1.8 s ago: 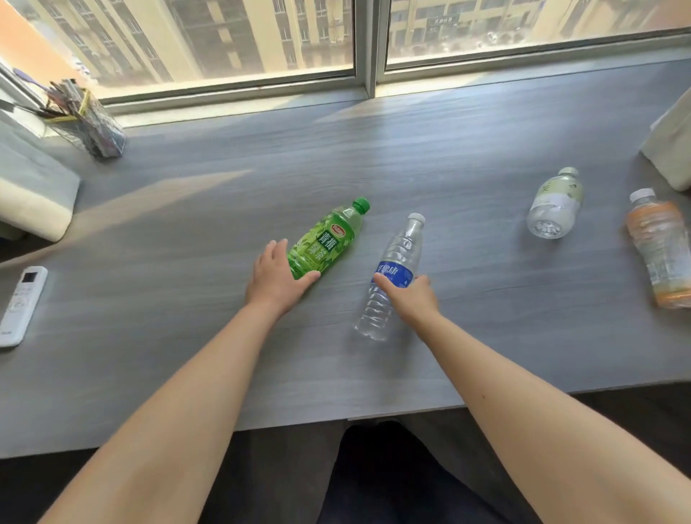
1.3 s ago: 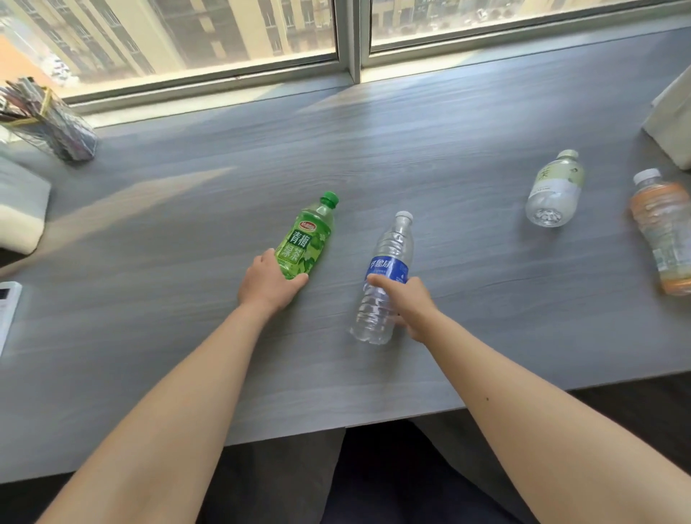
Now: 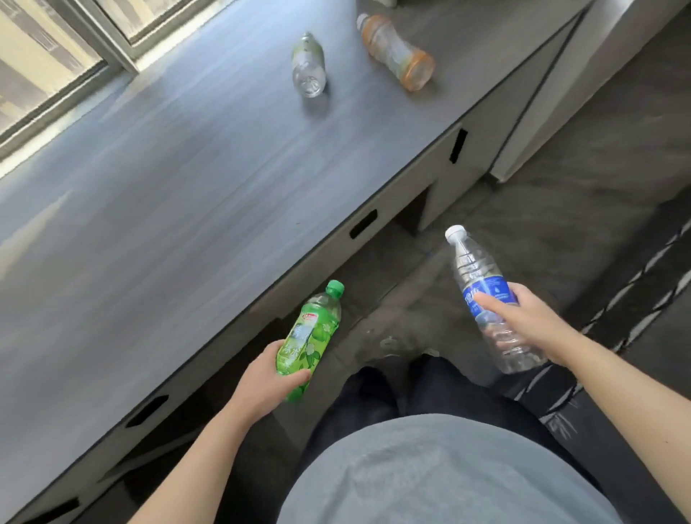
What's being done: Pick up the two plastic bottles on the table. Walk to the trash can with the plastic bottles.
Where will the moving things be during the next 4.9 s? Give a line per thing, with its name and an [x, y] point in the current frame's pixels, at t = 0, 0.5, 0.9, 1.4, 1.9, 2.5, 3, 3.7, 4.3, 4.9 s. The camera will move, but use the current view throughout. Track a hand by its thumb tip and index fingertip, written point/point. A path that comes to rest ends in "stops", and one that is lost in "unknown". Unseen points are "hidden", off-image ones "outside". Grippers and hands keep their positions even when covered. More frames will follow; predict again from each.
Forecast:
green plastic bottle: [310, 339] [382, 315] [481, 211] [579, 140] [639, 80] outside outside outside outside outside
clear bottle with blue label: [491, 301] [657, 366] outside outside outside outside outside outside outside outside
left hand: [309, 373]/[297, 343] [380, 327]/[350, 326] [473, 230]/[442, 223] [571, 157]/[531, 152] [626, 102]/[584, 109] outside outside outside outside outside
right hand: [473, 293]/[482, 288] [623, 359]/[640, 356] [659, 384]/[677, 393] outside outside outside outside outside outside outside

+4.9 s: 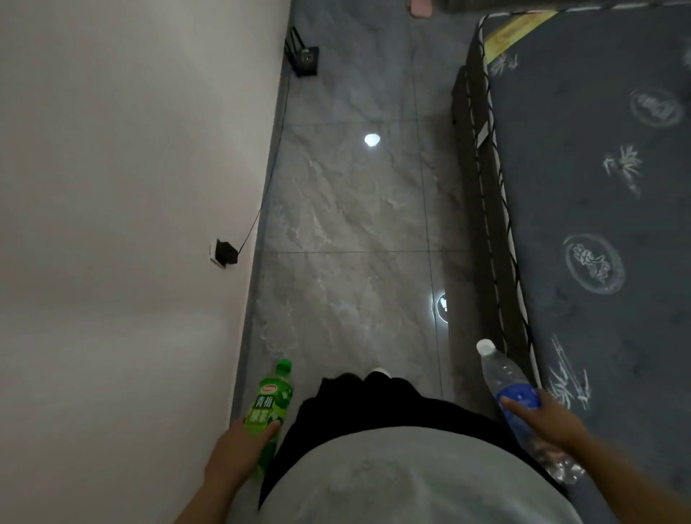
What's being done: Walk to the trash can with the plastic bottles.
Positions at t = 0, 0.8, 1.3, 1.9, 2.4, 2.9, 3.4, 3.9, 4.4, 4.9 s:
green plastic bottle: [268, 411] [297, 184] [313, 126] [325, 25] outside outside outside outside outside outside
clear bottle with blue label: [521, 406] [499, 237] [491, 107] [473, 55] outside outside outside outside outside outside
left hand: [279, 423]/[259, 431] [305, 182]/[290, 197] [322, 124]/[312, 138] [331, 21]/[322, 30] outside/[323, 6] outside outside outside outside outside
right hand: [502, 403]/[527, 402] [481, 232]/[500, 247] [476, 101]/[496, 115] [460, 52]/[472, 66] outside outside outside outside outside outside

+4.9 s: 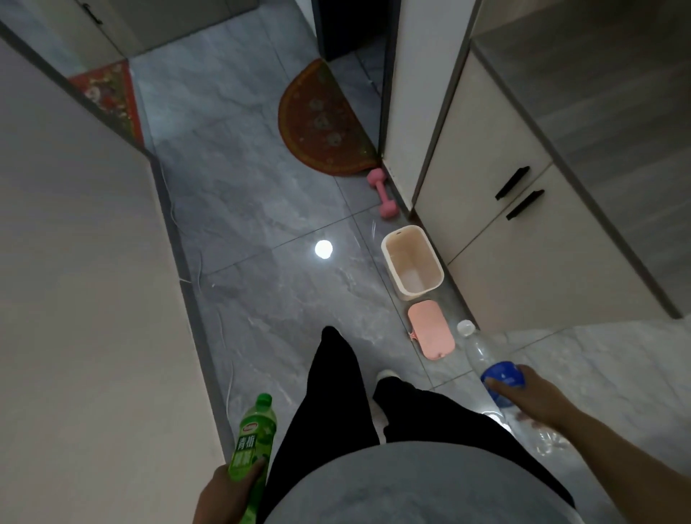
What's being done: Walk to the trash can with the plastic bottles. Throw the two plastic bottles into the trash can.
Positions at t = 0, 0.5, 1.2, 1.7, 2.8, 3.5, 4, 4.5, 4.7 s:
green plastic bottle: [252, 449] [239, 309] [246, 238] [298, 194] [401, 259] stops
clear bottle with blue label: [504, 382] [464, 404] [436, 329] [364, 338] [384, 293] [411, 271] [409, 261] [415, 267] [415, 267]
left hand: [269, 458]/[252, 479] [242, 302]/[224, 312] [256, 222]/[236, 230] [301, 181]/[294, 173] [400, 256]/[418, 245] [401, 242]/[405, 237] [401, 231]/[404, 228] [399, 237]/[400, 236] [396, 236]/[397, 236]
right hand: [487, 382]/[508, 373] [445, 389]/[465, 398] [422, 300]/[447, 316] [357, 303]/[374, 330] [385, 270]/[400, 286] [405, 262]/[425, 265] [407, 261]/[425, 255] [406, 267]/[413, 266] [403, 268]/[412, 269]

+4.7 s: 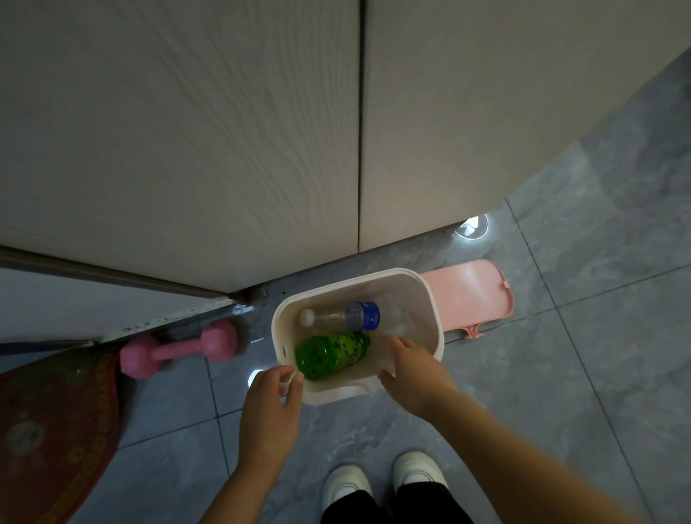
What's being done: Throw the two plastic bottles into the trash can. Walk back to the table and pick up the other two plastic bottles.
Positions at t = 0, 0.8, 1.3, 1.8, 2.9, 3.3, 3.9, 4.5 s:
left hand: [294, 371]/[292, 364] outside unknown
right hand: [379, 365]/[376, 337] outside unknown

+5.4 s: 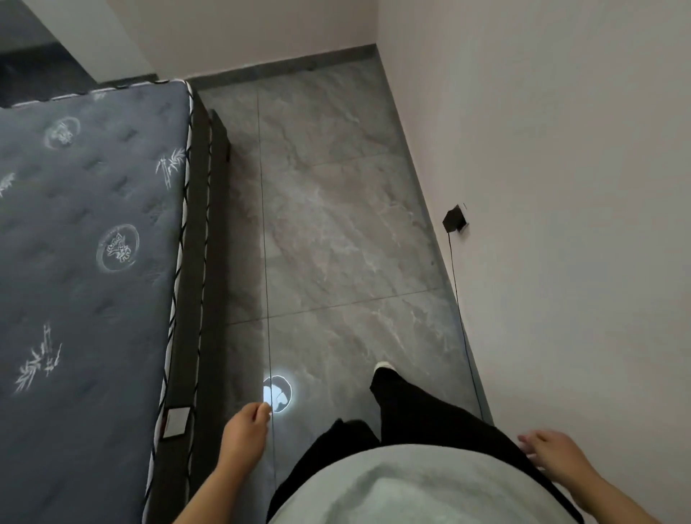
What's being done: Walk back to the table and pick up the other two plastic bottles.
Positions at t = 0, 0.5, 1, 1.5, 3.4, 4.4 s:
left hand: [265, 408]/[272, 421] [257, 316]/[263, 324] [251, 168]/[256, 165] [246, 135]/[251, 145] outside outside
right hand: [527, 445]/[519, 457] [457, 247]/[449, 255] [430, 181]/[426, 191] [396, 75]/[391, 84] outside outside

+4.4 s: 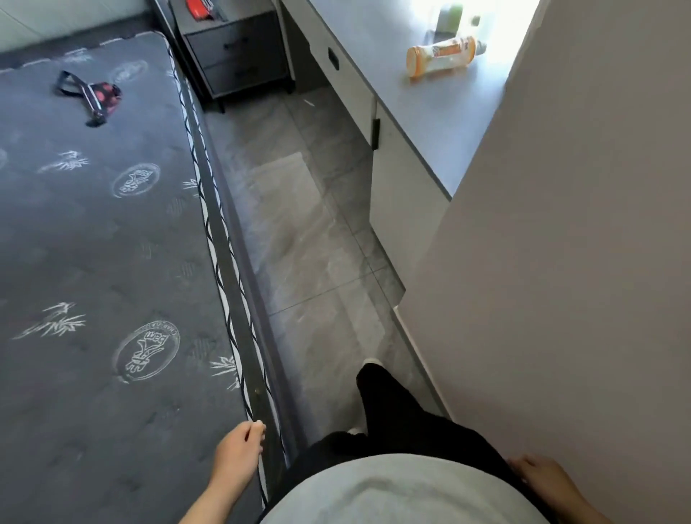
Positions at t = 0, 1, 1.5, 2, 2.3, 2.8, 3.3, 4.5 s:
small bottle with pale green label: [453, 21] [453, 21] [453, 21] [453, 21] [453, 21] [453, 21] [457, 20] [395, 12]
bottle with orange label: [444, 56] [444, 56] [444, 56] [444, 56] [444, 56] [444, 56] [444, 65] [423, 30]
left hand: [259, 424]/[269, 437] [218, 231]/[227, 237] [222, 177]/[227, 180] [231, 99]/[232, 97] [280, 50]/[283, 49] outside [449, 19]/[458, 2] outside/[401, 16]
right hand: [516, 466]/[512, 479] [406, 237]/[403, 244] [373, 145]/[370, 154] [364, 132]/[358, 134] [378, 96]/[372, 96] [442, 40]/[450, 59] [440, 47]/[457, 80] [419, 8]/[428, 35]

